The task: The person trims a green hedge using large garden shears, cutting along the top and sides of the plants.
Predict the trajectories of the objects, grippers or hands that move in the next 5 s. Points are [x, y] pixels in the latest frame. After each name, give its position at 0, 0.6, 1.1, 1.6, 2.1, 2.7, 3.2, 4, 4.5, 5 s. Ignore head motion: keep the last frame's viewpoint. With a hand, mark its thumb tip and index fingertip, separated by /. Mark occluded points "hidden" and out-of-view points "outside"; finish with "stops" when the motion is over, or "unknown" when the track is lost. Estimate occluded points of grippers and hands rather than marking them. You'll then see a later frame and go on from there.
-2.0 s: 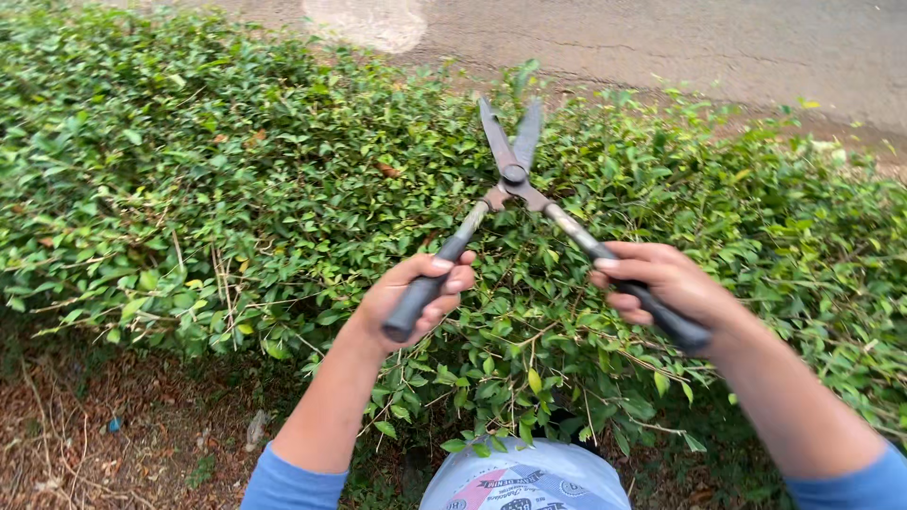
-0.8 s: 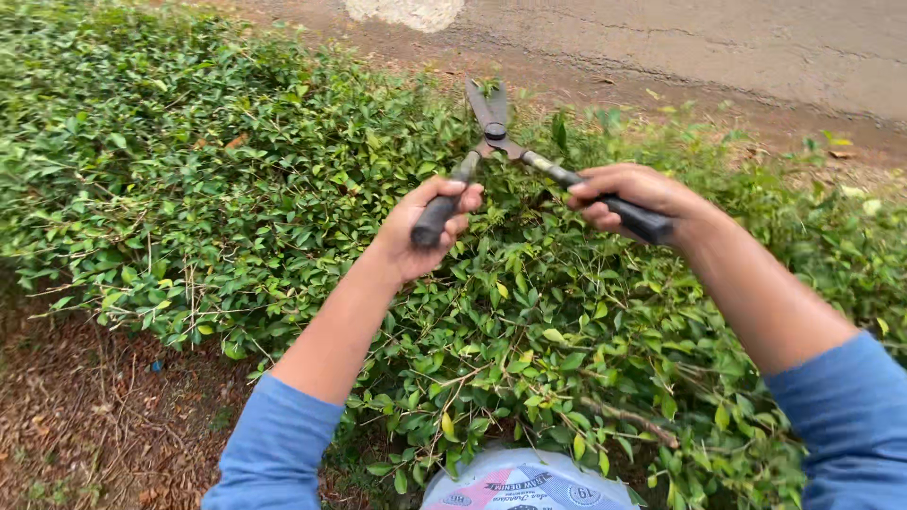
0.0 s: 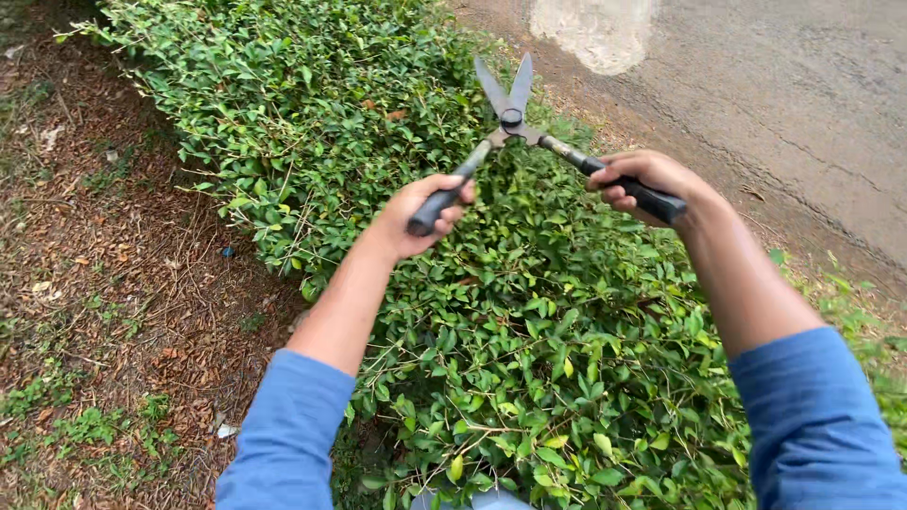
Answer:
garden shears with black handles: [512, 122] [428, 206] [377, 204] [374, 169] [372, 169] [343, 199] [304, 196] [205, 123] [201, 114] [275, 83]
left hand: [458, 179]/[477, 181] [405, 357]/[413, 338] [419, 321]/[417, 305] [364, 279]/[374, 267] [388, 275]/[391, 260] [337, 355]/[355, 322] [286, 322]/[306, 299] [181, 219]/[206, 210] [168, 221]/[196, 209] [254, 193]/[277, 180]
right hand: [598, 180]/[590, 169] [581, 254]/[542, 227] [468, 284]/[461, 251] [487, 219]/[473, 197] [465, 239]/[459, 211] [489, 235]/[453, 210] [426, 226]/[413, 207] [308, 137]/[307, 129] [307, 142]/[302, 134] [355, 141]/[359, 126]

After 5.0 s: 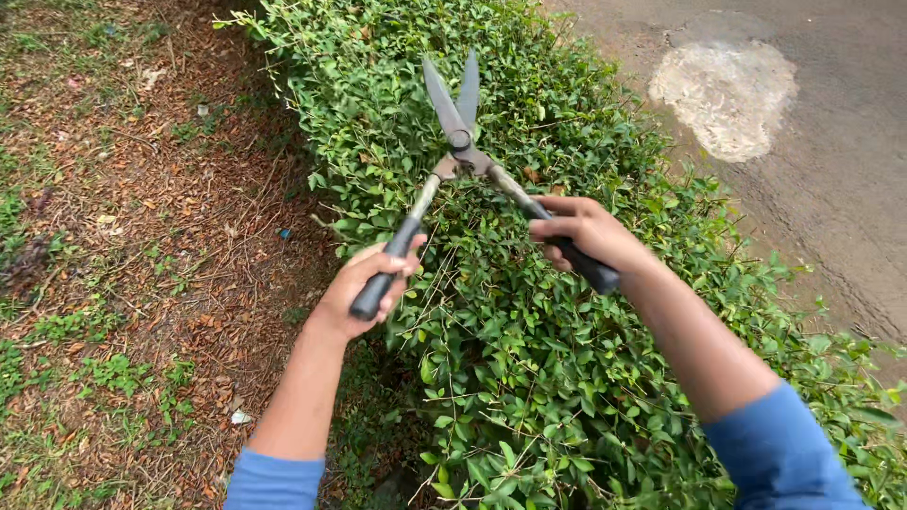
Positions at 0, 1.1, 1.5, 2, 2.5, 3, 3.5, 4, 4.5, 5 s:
garden shears with black handles: [461, 144] [571, 192] [608, 188] [643, 275] [756, 395] outside outside outside outside outside
left hand: [406, 260]/[423, 242] [499, 311]/[514, 287] [587, 298]/[586, 276] [545, 388]/[572, 363] [540, 481]/[582, 447] outside outside outside outside outside
right hand: [532, 230]/[527, 205] [629, 315]/[625, 274] [629, 297]/[628, 262] [715, 421]/[694, 363] outside outside outside outside outside outside

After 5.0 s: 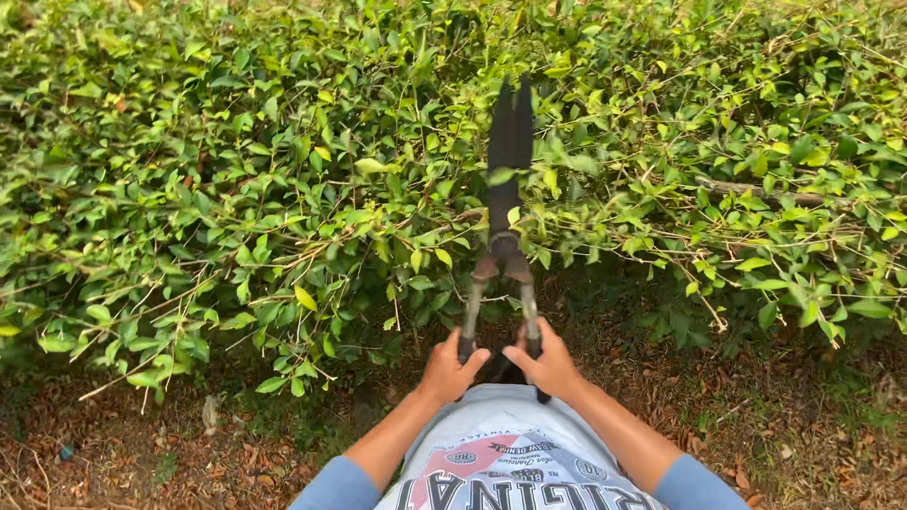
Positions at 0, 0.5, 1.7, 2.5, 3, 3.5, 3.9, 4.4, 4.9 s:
garden shears with black handles: [503, 248] [520, 317] [419, 351] [318, 335] [303, 343] [278, 354] [390, 386] [466, 331] [437, 315]
left hand: [486, 347]/[472, 353] [466, 390]/[458, 382] [479, 385]/[507, 379] [397, 375]/[420, 370] [391, 379]/[412, 374] [364, 383]/[390, 380] [452, 431]/[472, 432] [528, 366]/[550, 367] [500, 348]/[522, 347]
right hand: [507, 348]/[518, 338] [657, 346]/[654, 332] [536, 400]/[503, 375] [445, 385]/[421, 348] [416, 406]/[388, 345] [397, 409]/[403, 399] [536, 376]/[530, 366] [612, 349]/[614, 337] [561, 334]/[561, 320]

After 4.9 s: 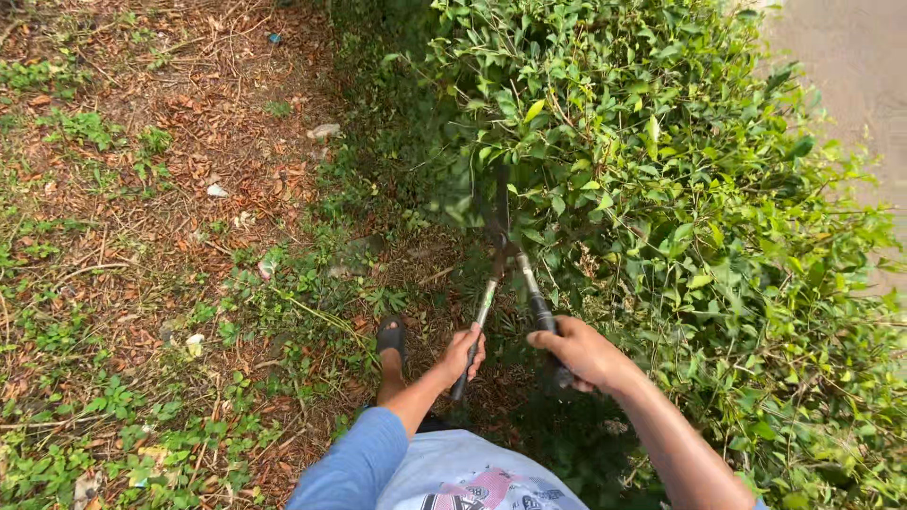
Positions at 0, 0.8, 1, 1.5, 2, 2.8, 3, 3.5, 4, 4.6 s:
garden shears with black handles: [505, 242] [463, 203] [466, 210] [455, 175] [448, 121] [430, 113] [429, 119] [428, 98] [436, 206] [505, 268]
left hand: [479, 320]/[483, 343] [459, 278]/[468, 303] [457, 287]/[464, 311] [442, 251]/[448, 272] [436, 189]/[438, 209] [419, 188]/[421, 207] [410, 191]/[413, 210] [414, 171]/[417, 190] [404, 277]/[402, 294] [491, 332]/[495, 360]
right hand: [534, 340]/[541, 345] [495, 278]/[502, 282] [499, 255]/[509, 267] [471, 255]/[483, 264] [442, 189]/[451, 202] [445, 192]/[451, 199] [453, 162]/[461, 175] [430, 165]/[439, 175] [470, 265]/[487, 272] [536, 322]/[560, 339]

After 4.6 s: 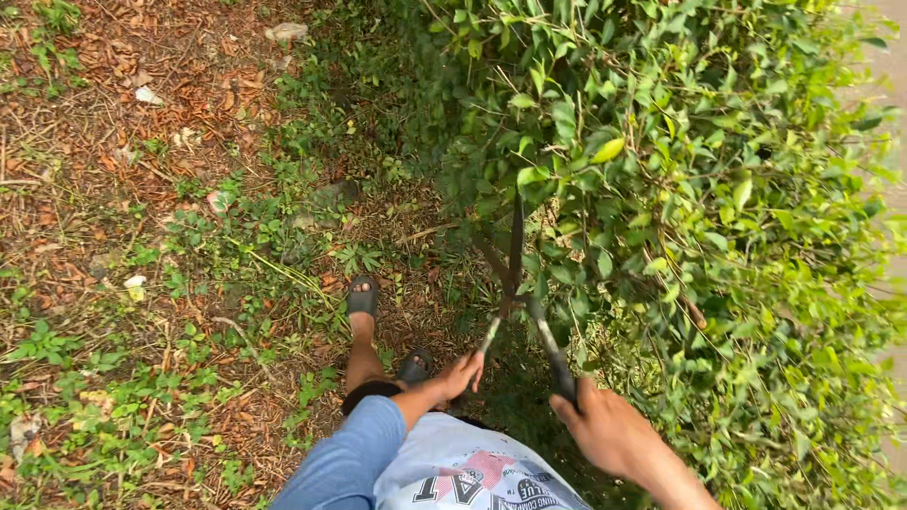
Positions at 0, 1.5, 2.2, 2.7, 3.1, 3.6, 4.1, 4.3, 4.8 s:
garden shears with black handles: [512, 295] [489, 288] [493, 226] [533, 286] [551, 254] [573, 167] [632, 257] [692, 179] [770, 304]
left hand: [485, 350]/[485, 376] [454, 353]/[455, 369] [471, 296]/[475, 324] [478, 348]/[478, 359] [496, 337]/[499, 348] [536, 260]/[530, 277] [517, 384]/[503, 388] [622, 295]/[597, 270] [586, 410]/[605, 334]
right hand: [553, 398]/[573, 413] [551, 431]/[563, 430] [504, 369]/[508, 354] [589, 453]/[604, 452] [636, 457]/[639, 446] [586, 306]/[575, 279] [719, 424]/[698, 409] [703, 323]/[681, 321] [754, 486]/[728, 484]

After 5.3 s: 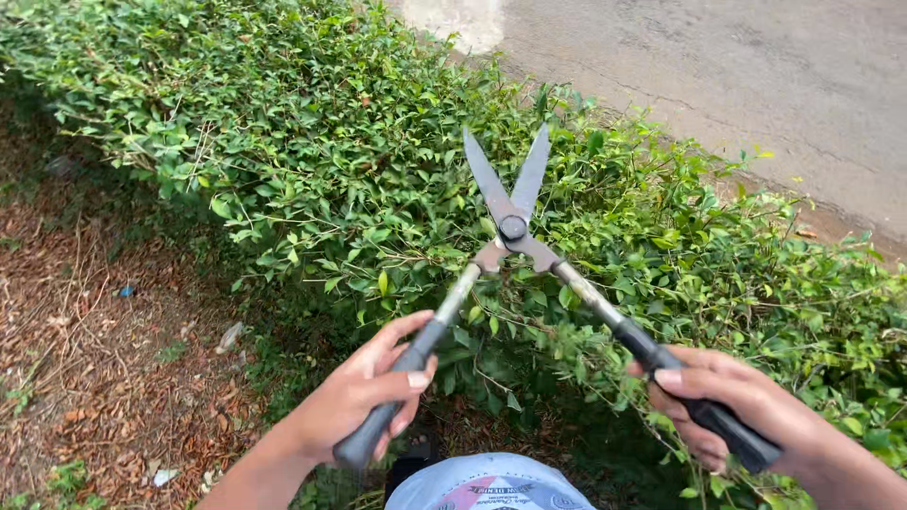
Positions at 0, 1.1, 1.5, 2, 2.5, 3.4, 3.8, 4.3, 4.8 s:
garden shears with black handles: [513, 231] [469, 181] [557, 198] [596, 153] [610, 133] [656, 129] [667, 114] [610, 103] [572, 86]
left hand: [426, 382]/[435, 317] [333, 234]/[375, 205] [494, 251]/[515, 232] [532, 161]/[541, 149] [545, 126]/[561, 125] [572, 120]/[589, 115] [580, 144]/[590, 126] [519, 60]/[537, 86] [398, 103]/[452, 114]
right hand: [663, 381]/[629, 378] [572, 325]/[540, 325] [569, 294]/[549, 293] [690, 218]/[642, 230] [724, 182]/[671, 199] [792, 182]/[716, 204] [753, 227]/[710, 223] [711, 200]/[699, 206] [703, 198]/[683, 195]

